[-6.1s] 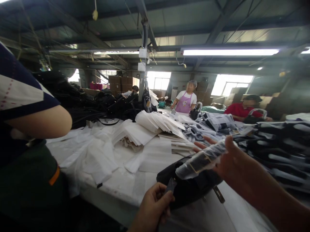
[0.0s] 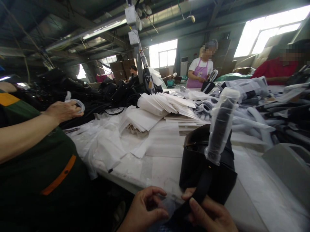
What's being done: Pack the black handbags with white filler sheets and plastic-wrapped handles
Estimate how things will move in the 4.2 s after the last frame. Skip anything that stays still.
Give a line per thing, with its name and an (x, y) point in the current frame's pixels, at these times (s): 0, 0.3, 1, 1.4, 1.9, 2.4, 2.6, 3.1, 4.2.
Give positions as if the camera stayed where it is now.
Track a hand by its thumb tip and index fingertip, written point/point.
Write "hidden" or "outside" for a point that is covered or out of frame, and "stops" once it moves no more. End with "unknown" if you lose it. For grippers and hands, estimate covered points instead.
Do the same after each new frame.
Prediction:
black handbag with wrapped handle: (207, 166) (209, 167) (206, 165) (208, 163) (206, 162) (208, 159) (207, 158) (202, 157) (204, 163)
clear plastic strap sleeve: (166, 209) (167, 212) (169, 218) (184, 216) (186, 216) (194, 200) (192, 197) (189, 196) (190, 204)
left hand: (169, 216)/(164, 197) (169, 218)/(165, 200) (178, 200)/(174, 194) (192, 198)/(187, 193) (193, 190)/(185, 183) (202, 164)/(194, 158) (189, 167)/(192, 168) (189, 179)/(190, 179) (171, 190)/(174, 184)

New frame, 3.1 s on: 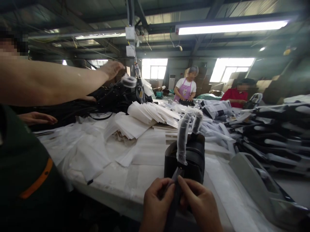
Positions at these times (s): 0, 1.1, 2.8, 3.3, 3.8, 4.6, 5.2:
black handbag with wrapped handle: (185, 164) (186, 168) hidden (186, 170) stops
clear plastic strap sleeve: (173, 201) (174, 208) hidden (174, 188) (175, 192) (177, 195) (178, 195)
left hand: (173, 185)/(174, 185) (158, 195)/(161, 189) unknown
right hand: (177, 178)/(176, 186) (182, 178)/(187, 202) outside/(307, 218) (295, 223)/(301, 222) unknown

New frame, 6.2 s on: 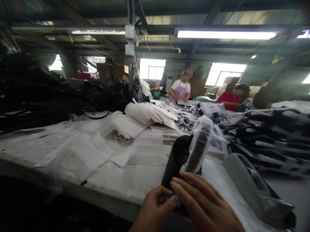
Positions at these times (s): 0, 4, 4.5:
black handbag with wrapped handle: (183, 168) (179, 164) (175, 172)
left hand: (179, 197)/(175, 199) (165, 180)/(175, 169) (161, 184)/(172, 180)
right hand: (187, 207)/(172, 191) (201, 196)/(196, 169) (191, 192)/(177, 181)

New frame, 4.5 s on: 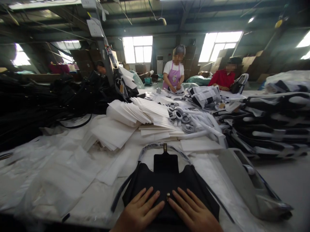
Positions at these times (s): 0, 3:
black handbag with wrapped handle: (167, 193) (161, 175)
white filler sheet: (130, 157) (122, 133)
right hand: (186, 211)/(170, 201) (146, 119)/(141, 118)

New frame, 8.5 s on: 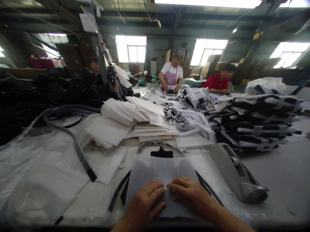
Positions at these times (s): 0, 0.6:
right hand: (173, 197)/(167, 189) (171, 199)/(166, 196)

